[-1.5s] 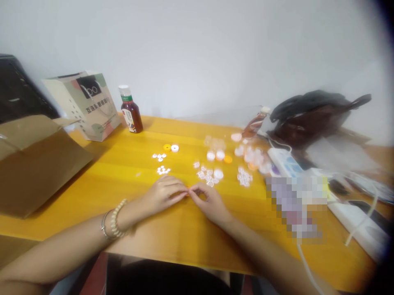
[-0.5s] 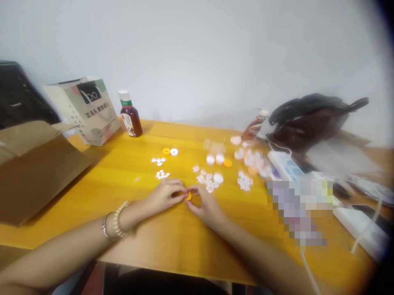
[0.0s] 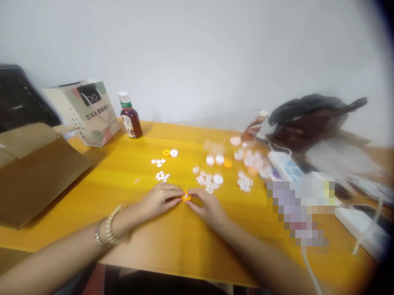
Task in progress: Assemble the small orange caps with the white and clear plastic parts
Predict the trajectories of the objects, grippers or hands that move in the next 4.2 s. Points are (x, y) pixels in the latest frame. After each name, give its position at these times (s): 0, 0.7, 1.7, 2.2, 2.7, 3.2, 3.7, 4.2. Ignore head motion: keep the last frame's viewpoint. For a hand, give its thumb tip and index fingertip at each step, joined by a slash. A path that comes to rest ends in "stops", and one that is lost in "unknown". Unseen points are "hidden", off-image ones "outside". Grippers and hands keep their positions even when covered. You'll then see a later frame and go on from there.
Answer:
small white gear: hidden hidden hidden (172, 187) hidden hidden hidden (186, 195)
left hand: (180, 200)/(187, 196) (180, 201)/(188, 197) (179, 203)/(186, 199) (171, 186)/(174, 183) (172, 188)/(171, 190) (168, 185)/(168, 189) (168, 184)/(169, 187) (183, 194)/(185, 194)

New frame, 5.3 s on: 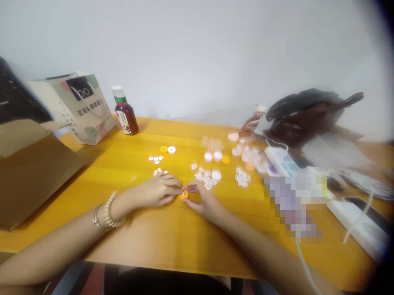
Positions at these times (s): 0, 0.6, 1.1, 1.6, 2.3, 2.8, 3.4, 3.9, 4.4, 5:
small white gear: hidden hidden hidden (161, 176) (183, 195) (182, 196) (183, 196) (182, 196) (182, 195) hidden
left hand: (175, 196)/(186, 194) (159, 170)/(162, 172) (154, 175)/(157, 175) (162, 177)/(163, 179) (180, 196)/(181, 195) (177, 195)/(179, 195) (178, 200)/(176, 201) (177, 189)/(182, 188) (182, 192)/(182, 197) (182, 192)/(183, 188)

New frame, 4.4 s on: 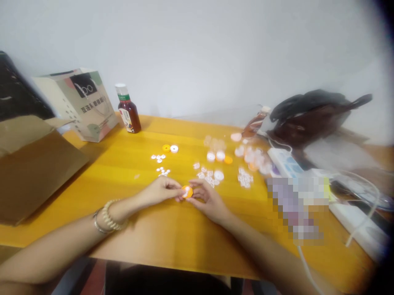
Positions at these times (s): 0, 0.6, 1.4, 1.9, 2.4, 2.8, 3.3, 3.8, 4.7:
left hand: (185, 192)/(185, 196) (185, 192)/(186, 187) (189, 194)/(189, 193) (191, 196)/(191, 193) (189, 190)/(191, 191) (190, 191)/(188, 189) (188, 187)/(187, 185) (188, 185)/(186, 183) (213, 158)/(213, 153)
right hand: (188, 199)/(190, 184) (189, 195)/(191, 184) (191, 188)/(196, 189) (192, 187)/(197, 188) (193, 186)/(198, 188) (193, 187)/(198, 189) (194, 187)/(198, 187) (190, 194)/(195, 184) (190, 197)/(195, 185)

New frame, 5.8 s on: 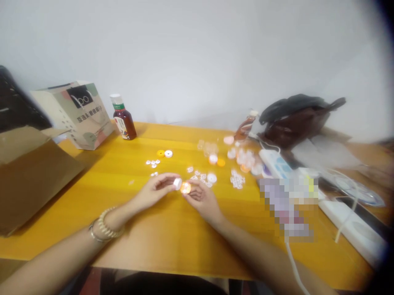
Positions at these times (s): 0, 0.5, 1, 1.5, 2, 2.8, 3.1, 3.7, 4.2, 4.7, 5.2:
white round cap: (177, 184) (182, 189) (181, 192) (180, 193) (177, 196) (179, 199) stops
white spoked plastic wheel: (190, 169) (190, 169) (190, 169) (190, 169) (190, 169) (190, 169) (187, 170) (182, 174) (172, 180) stops
white spoked plastic wheel: hidden hidden hidden hidden hidden hidden hidden hidden (225, 180) (190, 185) (186, 181)
left hand: (175, 186)/(180, 177) (180, 194)/(185, 183) (181, 197)/(186, 184) (178, 198)/(186, 188) (179, 204)/(186, 194) (181, 194)/(185, 181) (192, 171)/(195, 170) (182, 175)/(184, 175) (172, 184)/(172, 180) stops
right hand: (184, 196)/(187, 184) (184, 197)/(185, 186) (182, 199)/(183, 189) (182, 201)/(183, 190) (181, 204)/(187, 190) (235, 171)/(238, 170) (236, 170)/(236, 172) (232, 175)/(232, 174) (225, 180)/(229, 182) (191, 183)/(194, 181) (188, 184)/(189, 182)

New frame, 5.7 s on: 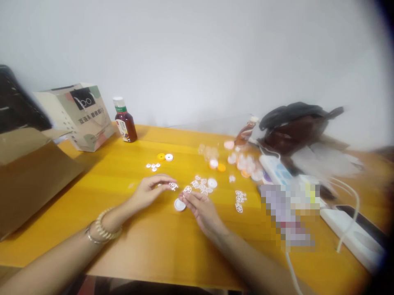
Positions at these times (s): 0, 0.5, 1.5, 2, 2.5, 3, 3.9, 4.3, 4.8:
white spoked plastic wheel: (174, 186) (181, 194) (181, 193) (182, 191) (179, 193) (181, 191) (182, 193) (182, 193) (179, 189)
white spoked plastic wheel: (187, 190) (183, 197) (181, 196) (181, 195) (179, 195) (181, 196) (182, 195) (182, 197) (180, 192)
left hand: (171, 186)/(175, 183) (178, 191)/(186, 191) (177, 189)/(187, 189) (178, 193)/(187, 185) (176, 191)/(183, 191) (179, 192)/(184, 186) (181, 194)/(186, 189) (181, 195)/(185, 190) (179, 187)/(180, 183)
right hand: (186, 193)/(184, 193) (185, 194)/(181, 195) (184, 194)/(180, 196) (183, 194)/(179, 197) (182, 199)/(178, 196) (183, 195)/(179, 197) (185, 196)/(186, 189) (182, 198)/(186, 191) (234, 173)/(237, 177)

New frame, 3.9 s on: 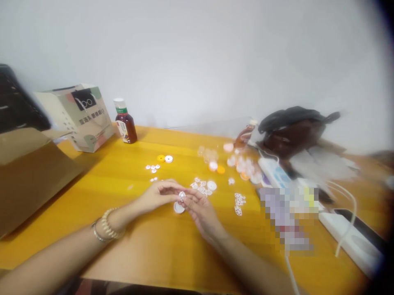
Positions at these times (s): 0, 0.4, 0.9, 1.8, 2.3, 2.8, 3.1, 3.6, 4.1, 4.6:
white spoked plastic wheel: (182, 195) (182, 196) (180, 191) (177, 190) (177, 190) (176, 189) (180, 193) (183, 196) (180, 203) (179, 197)
white spoked plastic wheel: hidden hidden hidden hidden (208, 186) (195, 193) (187, 199) (184, 197) (180, 205) (179, 199)
left hand: (181, 196)/(186, 191) (181, 197)/(185, 193) (178, 189)/(180, 186) (176, 191)/(180, 185) (177, 192)/(180, 185) (177, 190)/(181, 183) (180, 193)/(183, 189) (180, 196)/(186, 189) (177, 206)/(188, 201) (178, 205)/(180, 193)
right hand: (185, 198)/(186, 192) (182, 200)/(186, 193) (234, 176)/(236, 180) (212, 193)/(211, 193) (210, 189)/(211, 191) (197, 194)/(202, 193) (191, 201)/(192, 199) (189, 200)/(189, 199) (185, 204)/(185, 202) (182, 206)/(182, 194)

